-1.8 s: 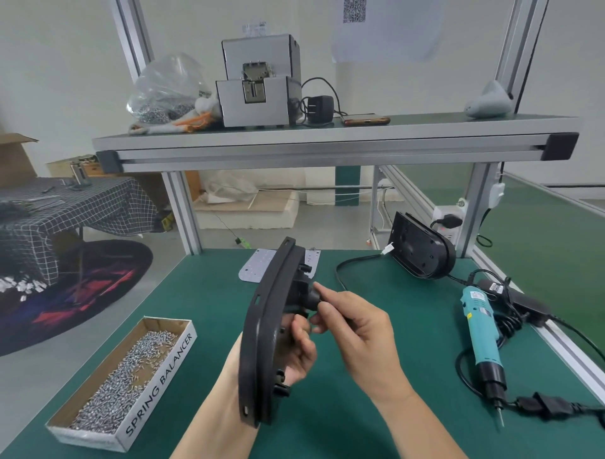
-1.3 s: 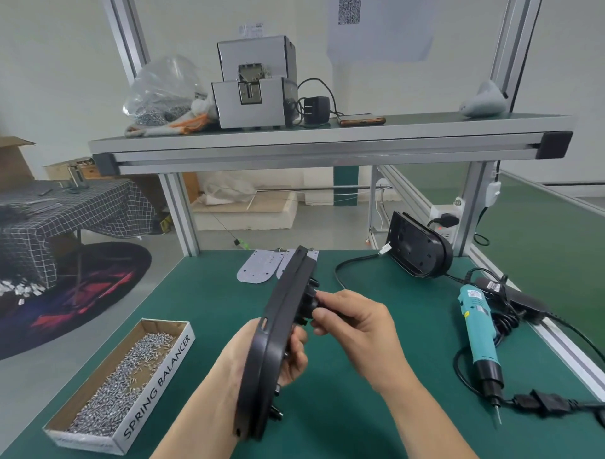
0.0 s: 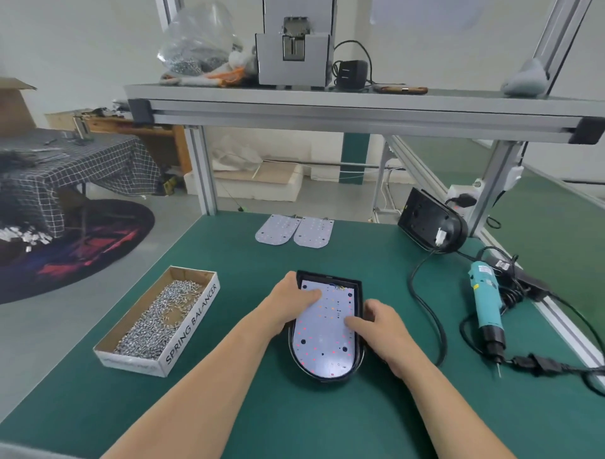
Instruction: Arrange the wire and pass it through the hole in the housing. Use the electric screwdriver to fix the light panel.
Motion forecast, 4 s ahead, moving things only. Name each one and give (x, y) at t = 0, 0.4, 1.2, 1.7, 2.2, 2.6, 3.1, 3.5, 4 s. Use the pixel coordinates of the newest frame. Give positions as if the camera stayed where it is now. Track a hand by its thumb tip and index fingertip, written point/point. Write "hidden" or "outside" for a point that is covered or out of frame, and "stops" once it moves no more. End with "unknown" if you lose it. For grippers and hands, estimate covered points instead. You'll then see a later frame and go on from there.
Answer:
teal electric screwdriver: (488, 305) (488, 305) (488, 305) (488, 305) (493, 296) (444, 252) (442, 238) stops
few small silver screws: hidden hidden (274, 270) (344, 295) (344, 293) (348, 296) (353, 292) (356, 294) (358, 294)
left hand: (320, 286)/(316, 288) (182, 301)/(180, 298) (274, 272)/(280, 265) (346, 290)/(351, 289) (346, 288)/(353, 288) (348, 294)/(358, 293) (350, 300)/(360, 293) (357, 298)/(359, 294) (363, 300)/(359, 300)
right hand: (347, 322)/(362, 324) (348, 322)/(358, 323) (348, 323)/(356, 323) (414, 281)/(418, 293) (485, 293)/(485, 296) (421, 236)/(426, 225) (429, 211)/(432, 222) (428, 210)/(433, 223) (422, 211)/(426, 225)

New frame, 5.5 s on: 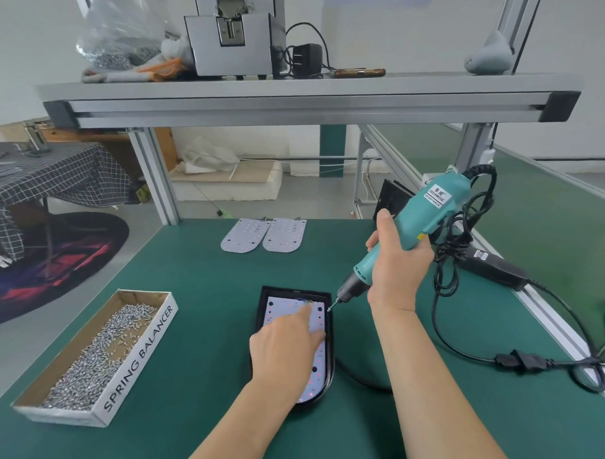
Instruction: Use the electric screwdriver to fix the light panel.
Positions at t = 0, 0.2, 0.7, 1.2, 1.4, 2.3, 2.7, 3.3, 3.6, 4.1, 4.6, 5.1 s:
black taillight housing with LED panel and cable: (297, 344) (297, 344) (298, 344) (299, 344) (299, 345) (284, 347) (284, 347) (284, 347) (284, 347) (284, 347) (299, 345) (299, 346)
teal electric screwdriver: (406, 232) (392, 235) (368, 242) (361, 241) (359, 244) (398, 257) (385, 261) (384, 263) (397, 264) (391, 261) (337, 268) (334, 281)
few small silver screws: hidden hidden hidden hidden hidden (299, 323) (289, 331) (294, 336) (288, 324) (291, 330) hidden hidden
left hand: (318, 319)/(303, 323) (317, 321)/(302, 324) (318, 321)/(306, 320) (319, 321)/(307, 323) (320, 322)/(309, 323) (292, 328)/(302, 319) (286, 345)/(299, 324) (289, 343)/(305, 325) (305, 335)/(314, 315) (259, 320)/(264, 315) (292, 334)/(270, 342) (291, 339)/(279, 338)
right hand: (381, 212)/(388, 227) (366, 214)/(370, 227) (342, 226)/(349, 244) (336, 228)/(345, 248) (334, 231)/(343, 253) (384, 226)/(384, 241) (372, 228)/(370, 245) (364, 233)/(367, 248) (382, 230)/(383, 249) (377, 228)/(380, 246) (310, 249)/(316, 265) (305, 264)/(314, 280)

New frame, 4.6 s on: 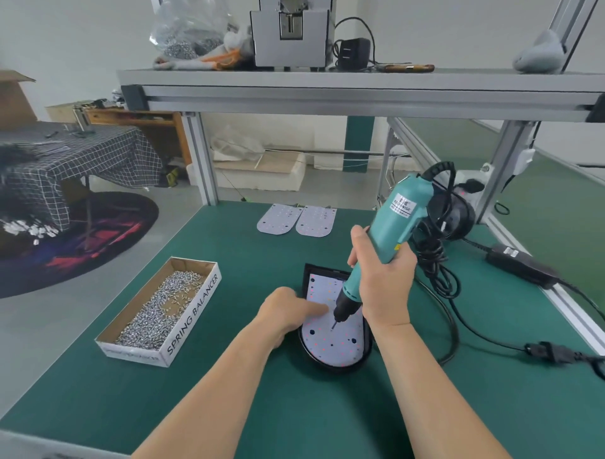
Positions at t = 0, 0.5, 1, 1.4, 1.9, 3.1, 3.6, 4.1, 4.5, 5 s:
black taillight housing with LED panel and cable: (334, 317) (332, 319) (330, 318) (334, 318) (338, 329) (336, 328) (336, 328) (336, 328) (343, 330) (349, 335)
teal electric screwdriver: (386, 242) (380, 255) (366, 255) (385, 255) (420, 259) (429, 259) (430, 263) (431, 263) (435, 247) (388, 217)
left hand: (326, 308)/(305, 314) (325, 312)/(312, 312) (326, 309)/(307, 315) (330, 309)/(315, 309) (307, 284)/(305, 302) (324, 300)/(334, 295) (327, 297)/(340, 292) (325, 300)/(318, 272) (344, 314)/(310, 319) (348, 315)/(342, 313)
right hand: (356, 228)/(360, 243) (350, 242)/(355, 257) (339, 248)/(348, 268) (355, 242)/(359, 255) (412, 228)/(405, 244) (433, 231)/(415, 244) (437, 236)/(417, 248) (439, 235)/(420, 246) (428, 221)/(417, 237) (366, 199)/(371, 217)

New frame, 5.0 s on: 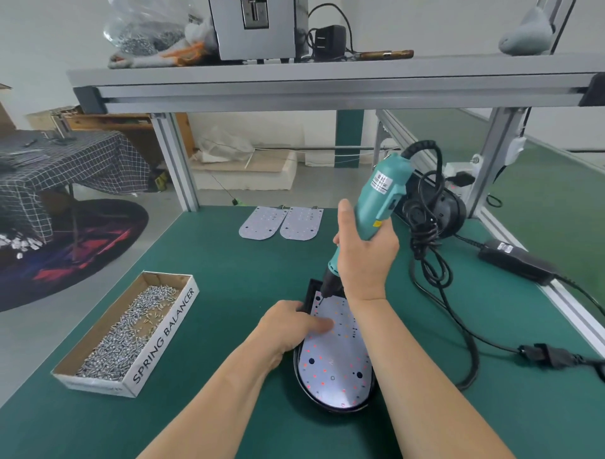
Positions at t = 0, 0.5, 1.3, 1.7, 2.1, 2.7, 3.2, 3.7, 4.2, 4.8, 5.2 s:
teal electric screwdriver: (369, 220) (363, 221) (342, 218) (338, 220) (373, 205) (381, 205) (384, 218) (384, 219) (359, 222) (357, 220) (353, 223)
left hand: (332, 327)/(327, 324) (332, 325)/(326, 322) (332, 326)/(327, 322) (333, 326)/(329, 322) (319, 301)/(299, 283) (305, 295)/(302, 301) (304, 300)/(302, 311) (312, 312)/(285, 314) (323, 322)/(315, 323) stops
right hand: (344, 200)/(351, 220) (338, 202)/(345, 222) (312, 207)/(316, 217) (308, 211)/(317, 228) (346, 183)/(348, 203) (362, 179)/(359, 199) (366, 190)/(367, 207) (363, 194)/(364, 212) (331, 204)/(335, 215) (330, 204)/(336, 219) (324, 209)/(331, 227)

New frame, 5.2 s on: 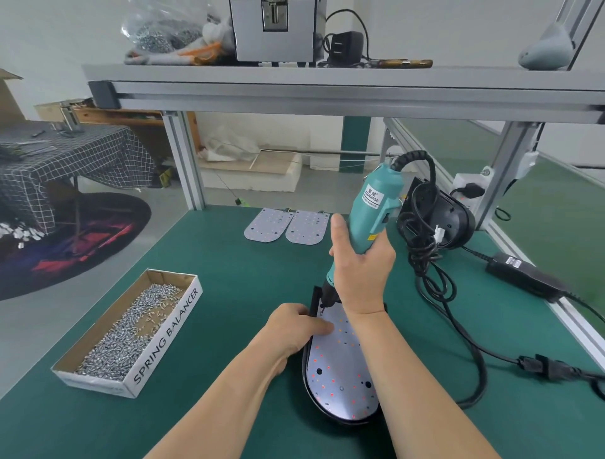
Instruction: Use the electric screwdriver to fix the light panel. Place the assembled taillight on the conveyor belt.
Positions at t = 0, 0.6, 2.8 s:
teal electric screwdriver: (364, 231) (389, 221) (498, 309)
right hand: (336, 215)/(342, 234) (357, 204)/(361, 223) unknown

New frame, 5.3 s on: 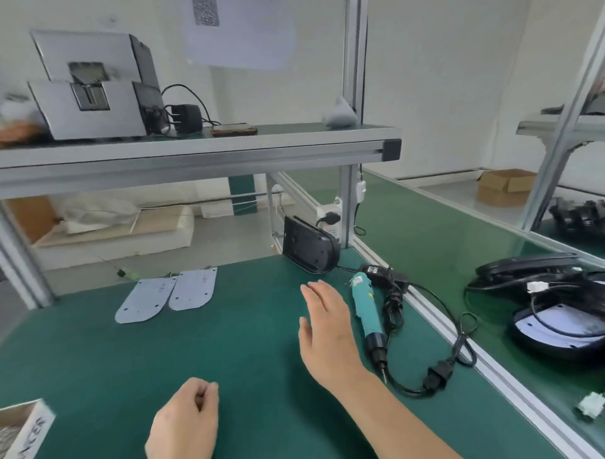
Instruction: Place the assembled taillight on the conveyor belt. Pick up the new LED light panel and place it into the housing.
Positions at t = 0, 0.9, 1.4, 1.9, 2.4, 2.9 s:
empty black taillight housing: (308, 246) (306, 241) (287, 258) (246, 327) (253, 334) (251, 334)
left hand: (212, 380)/(216, 395) (330, 236)/(320, 250) (316, 257)/(309, 263) (274, 346)/(263, 350) outside/(18, 409) (166, 291)/(126, 293)
right hand: (307, 320)/(306, 289) (280, 376)/(273, 369) (312, 313)/(304, 299) (268, 322)/(273, 301) (270, 325)/(272, 307) (269, 333)/(266, 315)

